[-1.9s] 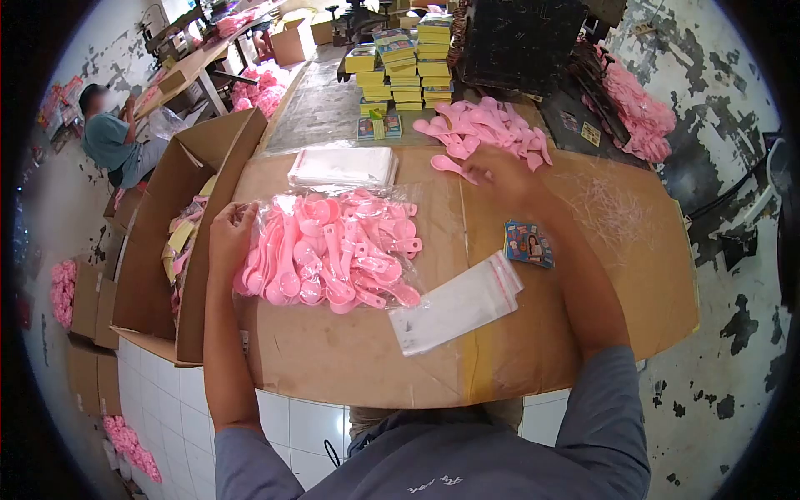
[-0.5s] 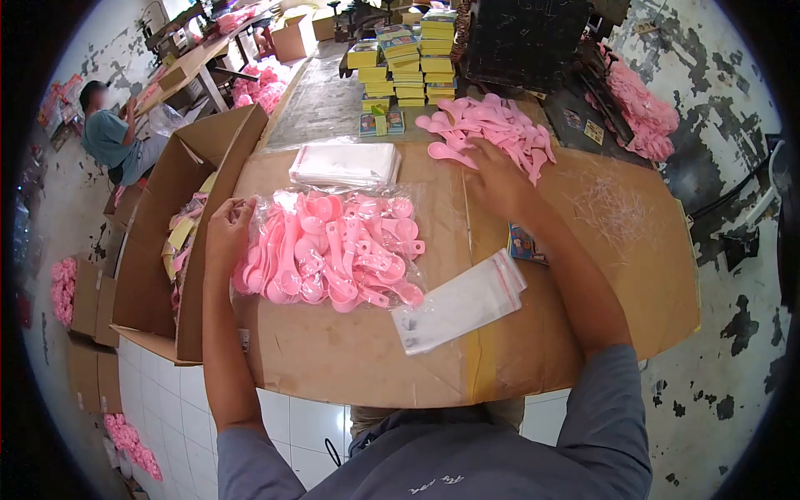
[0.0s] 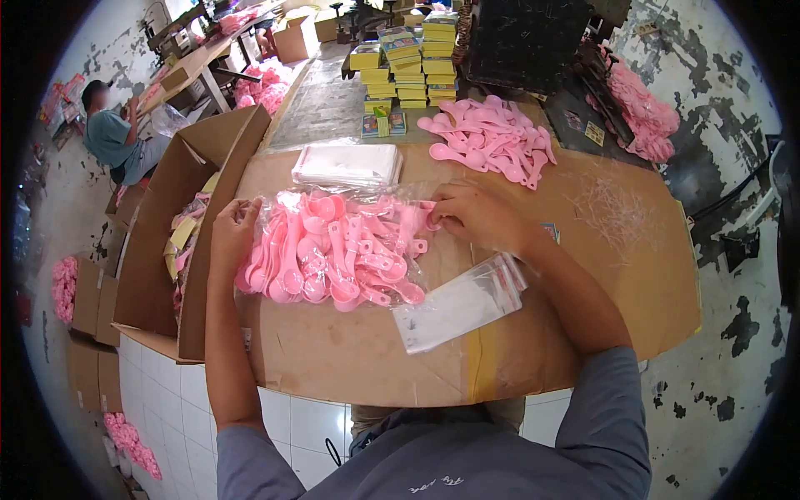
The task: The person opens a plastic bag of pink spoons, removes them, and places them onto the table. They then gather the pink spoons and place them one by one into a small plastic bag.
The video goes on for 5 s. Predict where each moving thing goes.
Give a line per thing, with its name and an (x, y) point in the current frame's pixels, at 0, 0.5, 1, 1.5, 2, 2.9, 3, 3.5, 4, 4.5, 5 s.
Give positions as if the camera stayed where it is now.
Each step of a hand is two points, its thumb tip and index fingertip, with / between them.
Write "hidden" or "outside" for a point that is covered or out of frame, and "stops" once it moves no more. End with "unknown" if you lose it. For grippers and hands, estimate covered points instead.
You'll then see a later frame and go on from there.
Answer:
pink plastic spoon: hidden (435, 259) (428, 235) hidden hidden hidden hidden hidden hidden hidden hidden
pink plastic spoon: hidden hidden hidden hidden hidden (406, 243) (414, 242) (441, 232) hidden hidden hidden
pink plastic spoon: hidden hidden hidden hidden hidden hidden hidden hidden (415, 222) (412, 234) (467, 202)
pink plastic spoon: (396, 286) (396, 286) (396, 286) (396, 286) (396, 286) (396, 286) (396, 286) (396, 286) (396, 286) (411, 282) (445, 276)
left hand: (258, 200)/(250, 204) (259, 200)/(251, 205) (258, 202)/(250, 206) (259, 202)/(251, 206) (259, 202)/(251, 206) (263, 203)/(261, 210) (263, 203)/(261, 209) (263, 204)/(261, 210) (263, 204)/(261, 209) (239, 186)/(255, 190) (232, 192)/(235, 192)
right hand: (445, 228)/(441, 223) (516, 151)/(517, 141) (434, 250)/(422, 235) (517, 145)/(518, 136) (438, 246)/(425, 237) (423, 253)/(418, 237) (428, 251)/(423, 236) (465, 229)/(457, 222) (470, 193)/(456, 170) (428, 251)/(427, 237) (480, 217)/(474, 201)

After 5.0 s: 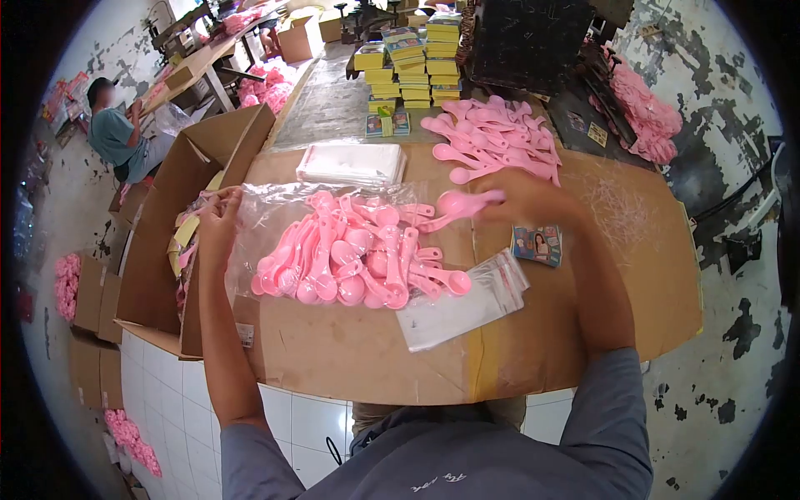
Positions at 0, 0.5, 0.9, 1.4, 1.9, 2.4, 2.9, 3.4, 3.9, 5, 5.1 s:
pink plastic spoon: (441, 276) (441, 276) (441, 276) (441, 276) (441, 276) (441, 276) (441, 276) (441, 276) (460, 261) hidden hidden
pink plastic spoon: hidden hidden (417, 207) (480, 185) hidden hidden hidden hidden hidden hidden hidden
pink plastic spoon: hidden hidden hidden hidden hidden (437, 235) (445, 234) (458, 227) hidden hidden hidden
left hand: (237, 190)/(239, 190) (263, 200)/(265, 206) (265, 201)/(271, 206) (268, 202)/(271, 205) (268, 202)/(271, 207) (268, 202)/(272, 207) (269, 202)/(273, 206) (270, 203)/(273, 207) (269, 203)/(274, 208) (250, 231)/(244, 245) (255, 244)/(251, 256)
right hand: (482, 216)/(477, 201) (433, 221)/(425, 200) (448, 222)/(438, 201) (505, 190)/(489, 178) (442, 230)/(441, 220) (513, 142)/(517, 126) (475, 239)/(464, 226) (473, 247)/(472, 237) (479, 264)/(477, 249) (437, 276)/(422, 258) (439, 276)/(425, 257)

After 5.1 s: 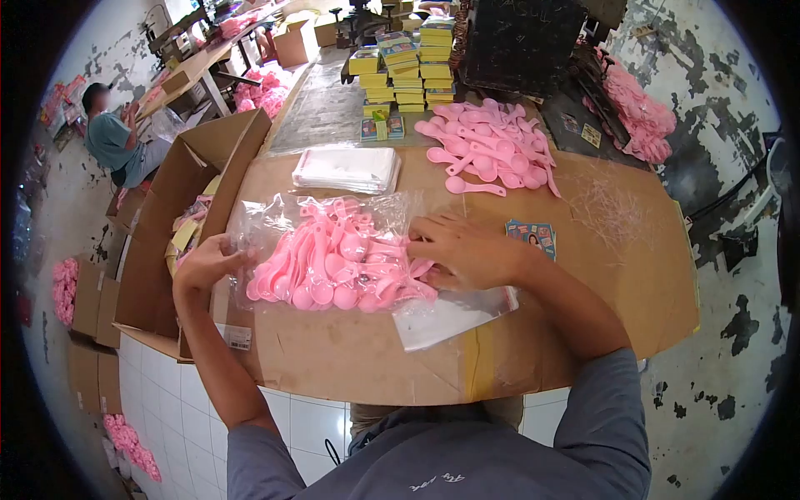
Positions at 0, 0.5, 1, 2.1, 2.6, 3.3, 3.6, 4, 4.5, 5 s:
large clear plastic bag of pink spoons: (319, 251) (323, 238) (331, 240) stops
pink plastic spoon: hidden hidden hidden (410, 238) (410, 238) (436, 242) (438, 241) (454, 207) hidden hidden
left hand: (252, 247)/(248, 259) (234, 198)/(256, 201) (249, 201)/(257, 211) (264, 207)/(258, 229) (263, 208)/(254, 231) (264, 208)/(258, 228) (264, 208)/(258, 228) (264, 208)/(260, 227) (264, 208)/(261, 227) (264, 208)/(255, 231)
right hand: (433, 277)/(419, 259) (510, 159)/(510, 143) (434, 249)/(429, 232) (452, 257)/(447, 245) (472, 207)/(460, 171) (457, 253)/(436, 234) (458, 248)/(442, 235) (467, 215)/(458, 204) (471, 223)/(454, 207) (433, 280)/(421, 262)

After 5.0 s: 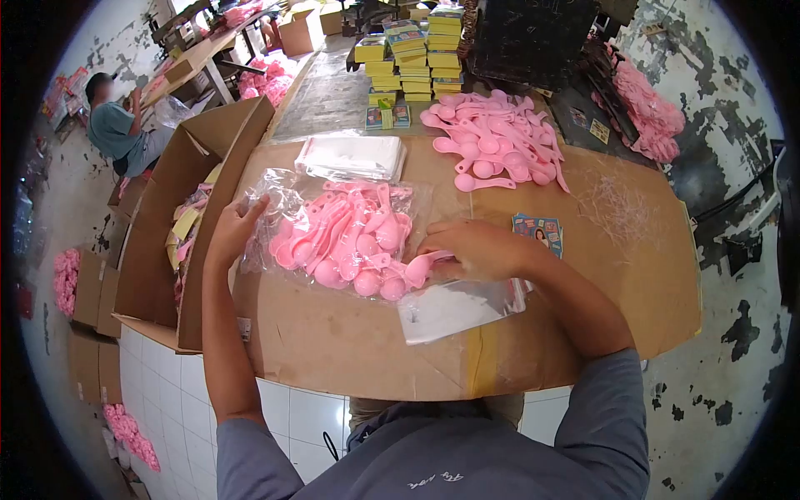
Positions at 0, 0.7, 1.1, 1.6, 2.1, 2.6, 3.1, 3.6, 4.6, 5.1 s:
pink plastic spoon: (428, 264) (490, 245) (466, 243) (501, 167) hidden hidden hidden hidden hidden hidden
pink plastic spoon: hidden (462, 277) (462, 277) (462, 277) (483, 194) hidden hidden hidden hidden hidden
pink plastic spoon: hidden (427, 228) (427, 228) (427, 228) (427, 228) (427, 228) (434, 260) (513, 155) hidden hidden
left hand: (265, 197)/(256, 220) (265, 197)/(260, 215) (267, 197)/(263, 214) (266, 197)/(263, 214) (267, 197)/(258, 219) (267, 197)/(262, 215) (267, 197)/(270, 213) (265, 197)/(273, 209) stops
right hand: (437, 273)/(425, 255) (506, 171)/(500, 150) (482, 262)/(477, 243) (505, 197)/(504, 182) (493, 214)/(490, 193) (447, 239)/(423, 227) (438, 269)/(431, 252) (510, 167)/(504, 149) (511, 155)/(511, 133) (440, 254)/(421, 233)

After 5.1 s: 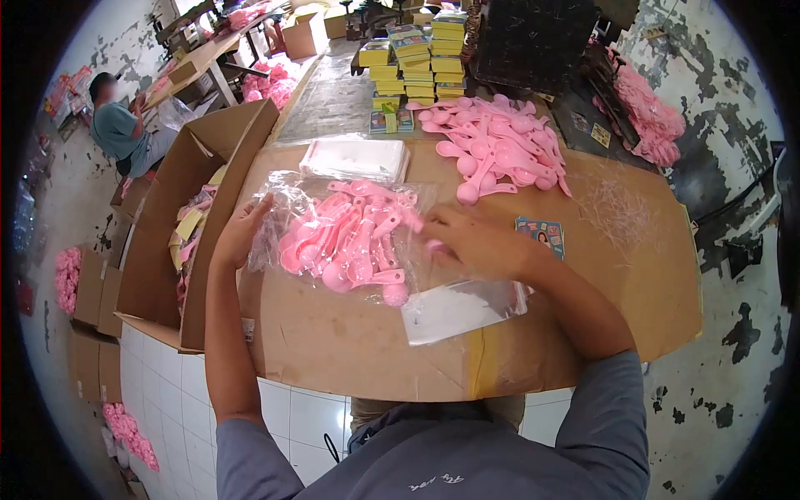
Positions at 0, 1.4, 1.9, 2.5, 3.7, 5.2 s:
pink plastic spoon: hidden (412, 213) (450, 204) hidden hidden hidden
left hand: (270, 196)/(278, 206) (262, 188)/(282, 188) (259, 187)/(267, 196) (271, 191)/(275, 200) stops
right hand: (443, 256)/(424, 235) (440, 225)/(433, 214) (472, 213)/(465, 193) (436, 240)/(429, 228) (461, 260)/(434, 239) (443, 264)/(410, 244)

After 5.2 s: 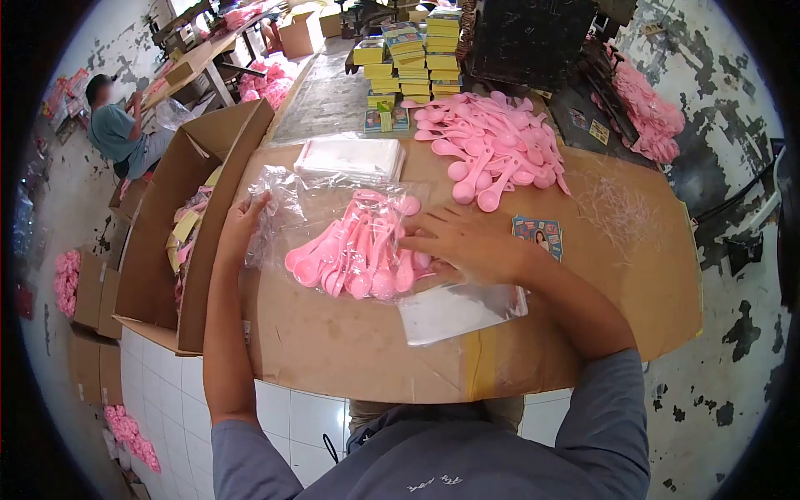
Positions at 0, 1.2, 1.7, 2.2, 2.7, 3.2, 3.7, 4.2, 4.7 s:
pink plastic spoon: (392, 203) (392, 203) (392, 203) (436, 219) hidden hidden hidden hidden hidden
pink plastic spoon: hidden (424, 268) (424, 268) (424, 268) (446, 258) hidden hidden hidden hidden
right hand: (439, 265)/(405, 245) (479, 233)/(471, 212) (448, 209)/(433, 191) (453, 222)/(446, 204) (466, 264)/(459, 244) (437, 250)/(414, 238) (480, 235)/(468, 224) (527, 129)/(523, 108) (449, 244)/(440, 230)

